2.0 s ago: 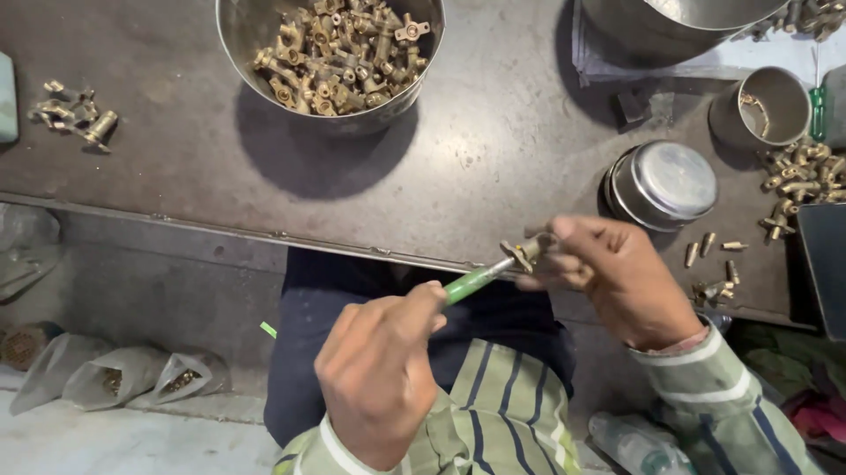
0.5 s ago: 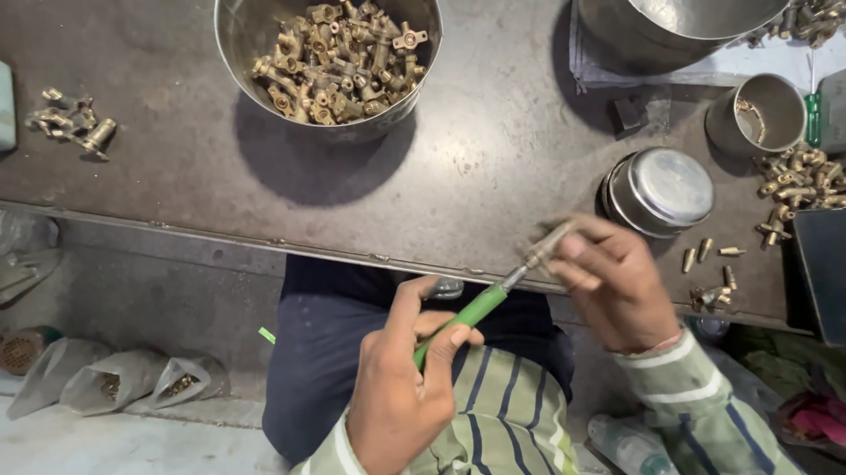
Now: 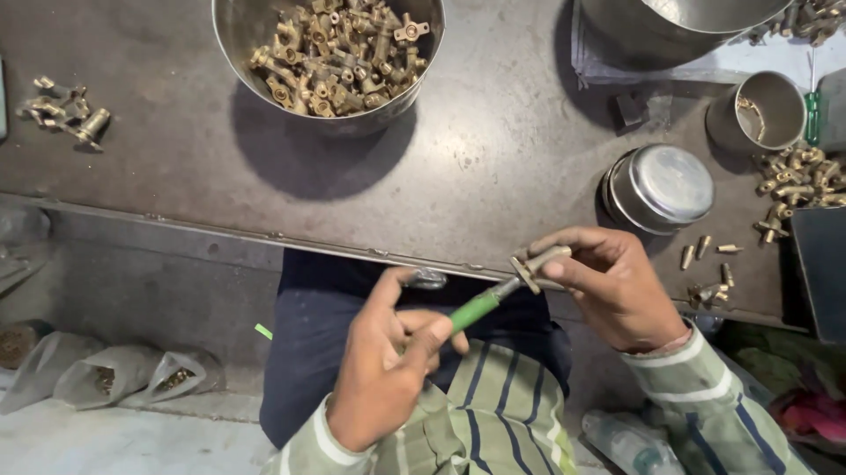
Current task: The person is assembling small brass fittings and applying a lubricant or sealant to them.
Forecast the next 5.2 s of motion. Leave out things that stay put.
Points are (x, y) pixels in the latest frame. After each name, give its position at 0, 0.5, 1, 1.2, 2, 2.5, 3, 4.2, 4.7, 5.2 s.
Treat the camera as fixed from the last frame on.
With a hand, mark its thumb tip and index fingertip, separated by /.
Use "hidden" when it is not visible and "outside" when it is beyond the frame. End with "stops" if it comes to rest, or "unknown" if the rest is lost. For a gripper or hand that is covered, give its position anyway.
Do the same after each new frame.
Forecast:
green-handled screwdriver: (468, 314) (502, 312) (598, 380) (606, 378) (540, 327) (448, 282) (499, 293) (474, 298) (482, 315) (489, 313)
flanged brass valve body: (539, 265) hidden hidden hidden hidden (546, 263) (581, 237) (539, 254) (549, 248) (607, 212)
small brass spindle: hidden (559, 238) (527, 259) (530, 267) (510, 200) (505, 199) (570, 250) hidden hidden (564, 248)
left hand: (447, 323)/(431, 272) (486, 323)/(457, 263) (475, 327)/(482, 255) (478, 323)/(509, 254) (504, 352)/(481, 279) (431, 313)/(411, 273) (451, 317)/(462, 292) (429, 313)/(437, 295) (462, 329)/(451, 291) (466, 326)/(459, 281)
right hand: (559, 258)/(541, 246) (536, 292)/(509, 274) (577, 315)/(548, 274) (586, 318)/(546, 284) (540, 262)/(513, 230) (553, 238)/(522, 212) (611, 217)/(574, 198) (564, 243)/(543, 235) (570, 245)/(552, 230) (623, 216)/(597, 205)

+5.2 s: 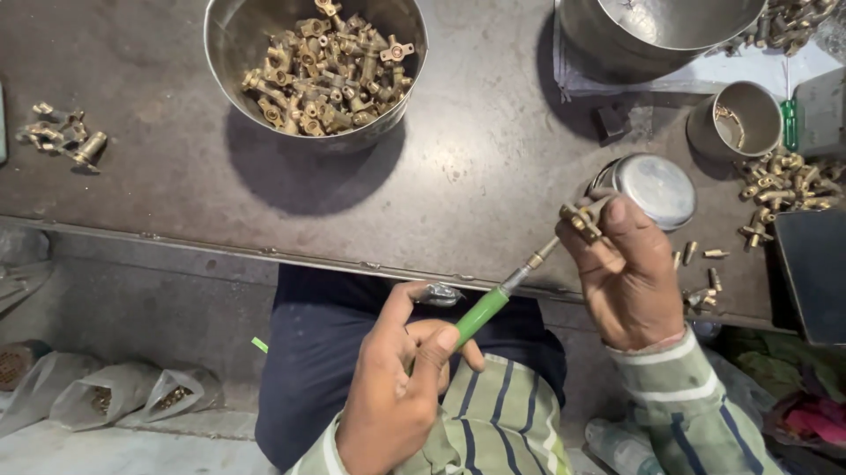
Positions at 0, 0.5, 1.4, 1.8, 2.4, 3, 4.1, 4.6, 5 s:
green-handled screwdriver: (473, 319) (453, 308) (462, 303) (453, 308) (418, 293) (396, 294) (443, 292) (411, 317) (395, 325)
flanged brass valve body: (586, 218) (532, 259) (530, 256) (536, 256) (615, 141) hidden hidden hidden hidden
flanged brass valve body: (397, 51) (397, 51) (397, 51) (397, 51) (397, 51) (397, 51) (516, 215) (477, 254) (458, 258)
left hand: (450, 332)/(443, 288) (426, 328)/(430, 300) (425, 335)/(438, 297) (433, 327)/(418, 288) (411, 307)/(381, 265) (386, 311)/(352, 279) (434, 311)/(412, 273) (402, 335)/(373, 298) (388, 349)/(368, 318)
right hand: (600, 221)/(576, 212) (557, 253)/(530, 244) (546, 259)/(529, 239) (571, 248)/(529, 224) (627, 144)/(629, 128) (540, 41)/(541, 32) (511, 243)/(517, 236) (479, 273)/(481, 267) (463, 279)/(466, 273)

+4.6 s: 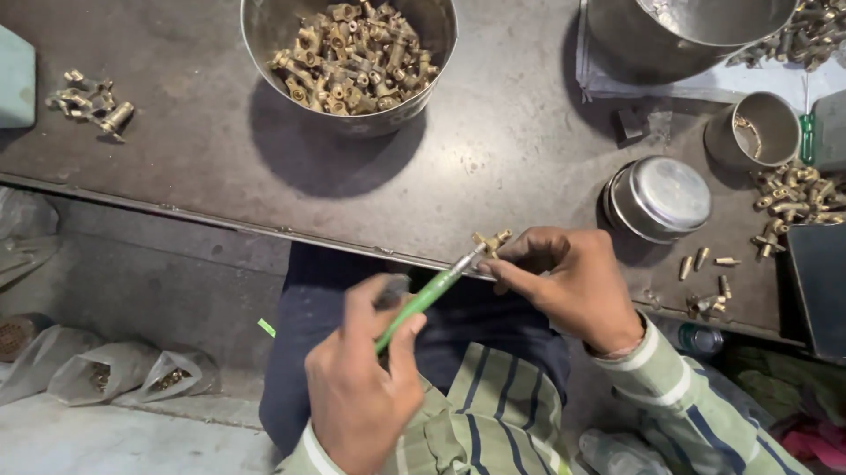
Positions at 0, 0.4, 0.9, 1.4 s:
green-handled screwdriver: (426, 298) (410, 304) (426, 289) (379, 323)
flanged brass valve body: (492, 243) (469, 247) (473, 246) (423, 274)
left hand: (415, 316)/(389, 277) (400, 328)/(384, 295) (396, 329)/(401, 287) (378, 335)/(357, 305)
right hand: (491, 263)/(494, 257) (475, 268)/(478, 263) (478, 272)/(481, 257) (503, 238)/(493, 222)

